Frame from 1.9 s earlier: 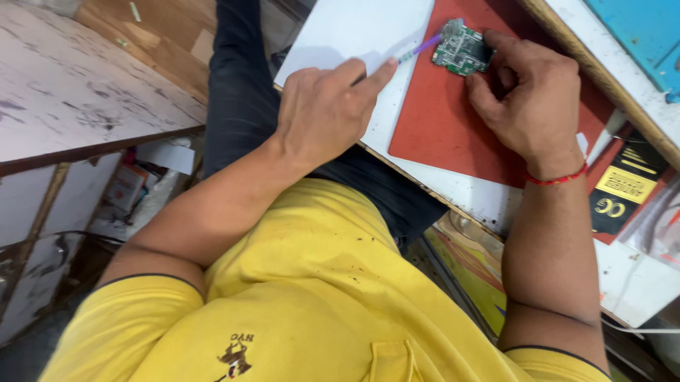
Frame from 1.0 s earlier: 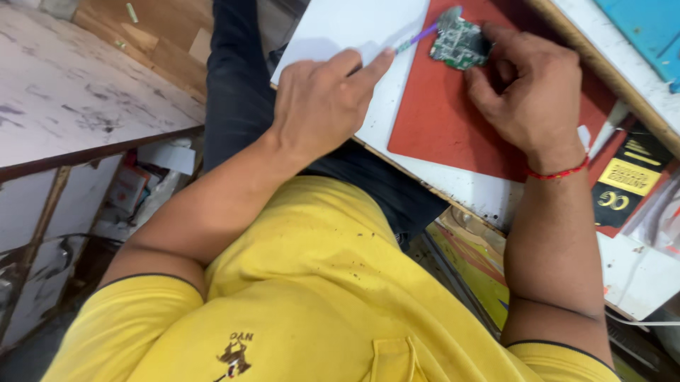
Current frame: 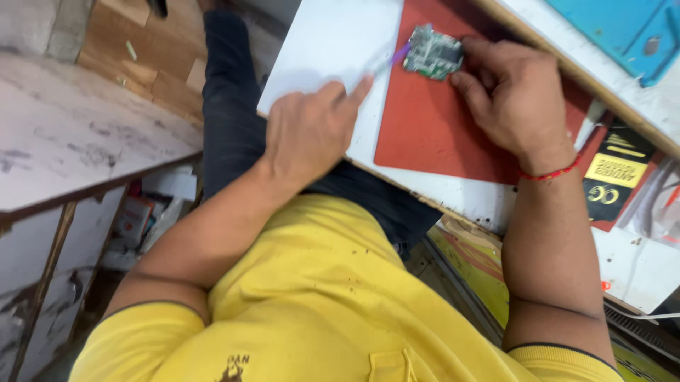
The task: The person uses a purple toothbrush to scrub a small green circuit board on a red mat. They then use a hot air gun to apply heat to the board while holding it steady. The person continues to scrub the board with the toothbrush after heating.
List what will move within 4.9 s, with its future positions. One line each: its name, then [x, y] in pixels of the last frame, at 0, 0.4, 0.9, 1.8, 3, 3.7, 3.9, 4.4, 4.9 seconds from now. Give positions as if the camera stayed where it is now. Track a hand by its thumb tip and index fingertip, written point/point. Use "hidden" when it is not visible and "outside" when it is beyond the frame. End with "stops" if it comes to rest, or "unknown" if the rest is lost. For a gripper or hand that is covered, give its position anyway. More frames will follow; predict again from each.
purple toothbrush: [376, 72] [373, 67] [390, 90] [362, 67] [409, 79] [504, 117] [478, 124] [456, 125] [451, 107]
small green circuit board: [433, 54] [435, 52] [433, 52] [431, 56] [402, 63] [407, 74] [410, 83] [420, 68] [424, 75]
left hand: [347, 105]/[370, 80] [343, 100]/[365, 73] [360, 115]/[384, 91] [338, 98]/[355, 71] [388, 103]/[387, 97] [395, 87]/[401, 38] [392, 112]/[402, 60] [406, 88]/[404, 53] [421, 99]/[414, 51]
right hand: [460, 80]/[465, 51] [461, 74]/[468, 45] [462, 74]/[467, 47] [458, 78]/[465, 51] [416, 110]/[423, 74] [497, 138]/[512, 94] [474, 146]/[481, 99] [458, 153]/[459, 107] [456, 134]/[449, 86]

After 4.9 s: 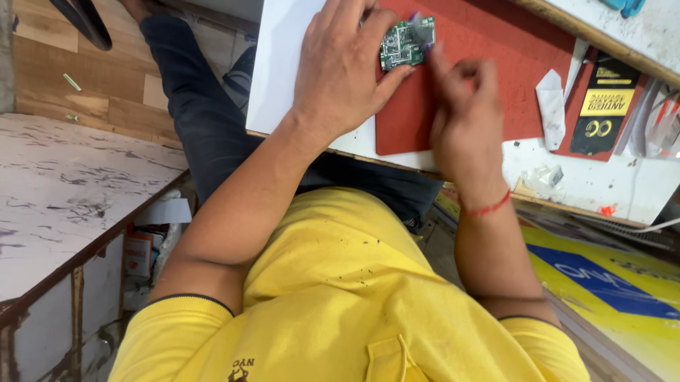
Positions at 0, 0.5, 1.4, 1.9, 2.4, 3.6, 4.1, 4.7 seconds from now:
purple toothbrush: [440, 70] [459, 65] [446, 83] [459, 67] [459, 57] [434, 100] [455, 79] [459, 111]
small green circuit board: [407, 44] [402, 38] [409, 40] [408, 41] [407, 47] [413, 44] [415, 45] [407, 79]
left hand: [408, 69]/[393, 21] [402, 66]/outside [404, 70]/[402, 13] [405, 68]/[404, 12] [402, 79]/[404, 14] [398, 68]/[409, 13] [404, 73]/[406, 21] [399, 106]/[392, 63]
right hand: [449, 96]/[434, 50] [462, 90]/[451, 39] [448, 102]/[436, 53] [466, 80]/[447, 38] [464, 82]/[437, 53] [440, 115]/[422, 71] [459, 92]/[454, 44] [460, 131]/[464, 94]

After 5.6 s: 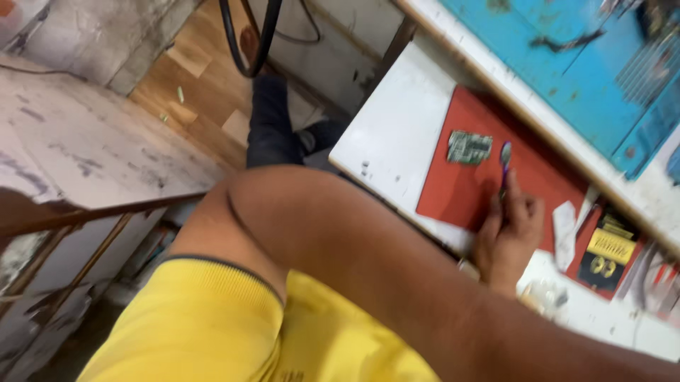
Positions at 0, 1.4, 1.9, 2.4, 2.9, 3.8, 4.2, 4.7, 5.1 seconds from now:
purple toothbrush: [505, 189] [481, 184] [479, 184] [476, 177] [501, 188] [478, 186] [506, 181] [494, 177] [510, 176]
left hand: outside [458, 165]/[462, 130] [454, 163]/[456, 129] [456, 164]/[459, 130] [456, 166]/[455, 133] [460, 165]/[463, 131] [457, 166]/[456, 137] [462, 168]/[463, 139] [462, 170]/[467, 135]
right hand: [496, 202]/[509, 175] [482, 204]/[478, 163] [481, 205]/[477, 164] [476, 193]/[470, 156] [501, 201]/[501, 166] [477, 202]/[471, 165] [506, 200]/[504, 160] [492, 196]/[486, 156] [513, 191]/[510, 154]

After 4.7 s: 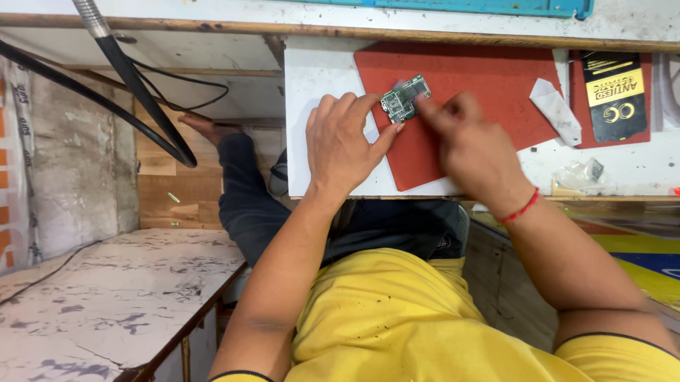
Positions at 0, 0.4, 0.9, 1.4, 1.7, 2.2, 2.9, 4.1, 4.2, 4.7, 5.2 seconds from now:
purple toothbrush: [438, 115] [454, 102] [447, 108] [439, 125] [432, 127] [442, 117] [453, 120] [434, 131] [451, 111] [456, 113] [439, 126]
right hand: [449, 133]/[417, 99] [466, 115]/[440, 82] [463, 124]/[437, 88] [452, 140]/[418, 109] [447, 141]/[417, 111] [451, 128]/[428, 99] [460, 139]/[434, 104] [448, 148]/[418, 111] [463, 128]/[440, 86] [467, 133]/[446, 95] [450, 144]/[423, 109]

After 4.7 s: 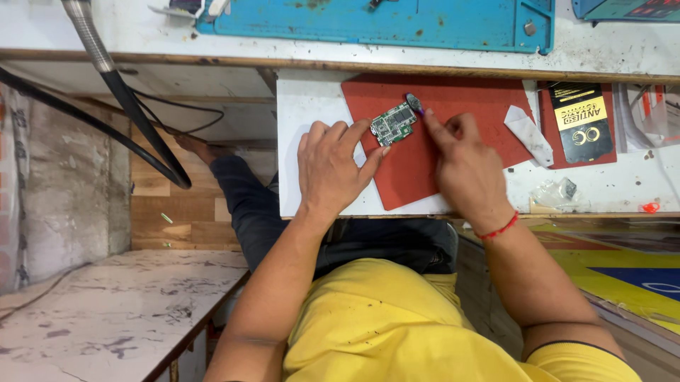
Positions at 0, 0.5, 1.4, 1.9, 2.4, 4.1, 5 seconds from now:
purple toothbrush: [437, 129] [410, 153] [374, 170] [381, 152] [388, 153] [389, 168] [374, 176]
small green circuit board: [393, 124] [389, 126] [384, 122] [383, 125] [382, 127] [380, 133] [373, 134]
right hand: [448, 147]/[427, 113] [433, 158]/[406, 126] [439, 156]/[406, 127] [442, 134]/[418, 111] [439, 140]/[415, 113] [439, 158]/[415, 128] [441, 158]/[447, 135]

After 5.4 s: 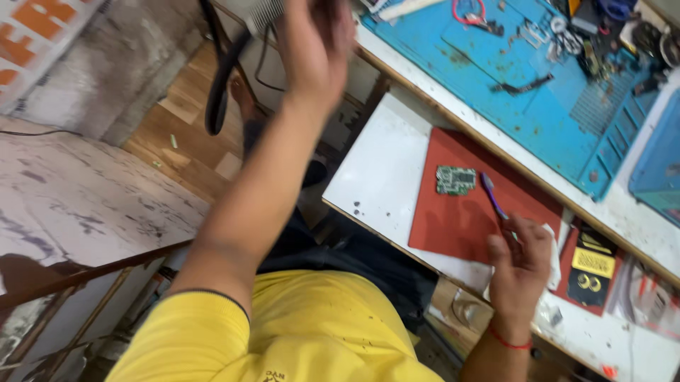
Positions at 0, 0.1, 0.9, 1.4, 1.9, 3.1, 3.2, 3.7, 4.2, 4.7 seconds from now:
small green circuit board: [456, 179] [456, 179] [456, 179] [448, 192] [439, 190] [432, 186] [430, 182] [429, 180] [427, 174] [430, 173]
black hot air gun with hose: [324, 13] [410, 101] [371, 158] [369, 160] [378, 170] [365, 171] [361, 161] [372, 160] [370, 163] [366, 163]
left hand: [321, 13]/[349, 38] [358, 75]/[377, 91] [423, 170]/[422, 171] [414, 169]/[412, 164] [419, 171]/[414, 164] [406, 163]/[402, 159] [405, 165]/[401, 161] [391, 153]/[388, 154] [401, 156]/[398, 156] [404, 158]/[400, 155]
right hand: [498, 230]/[513, 208] [527, 235]/[528, 199] [480, 212]/[481, 191] [458, 205]/[467, 177] [459, 200]/[463, 181] [448, 201]/[456, 174] [447, 197]/[453, 171] [449, 188]/[452, 168] stops

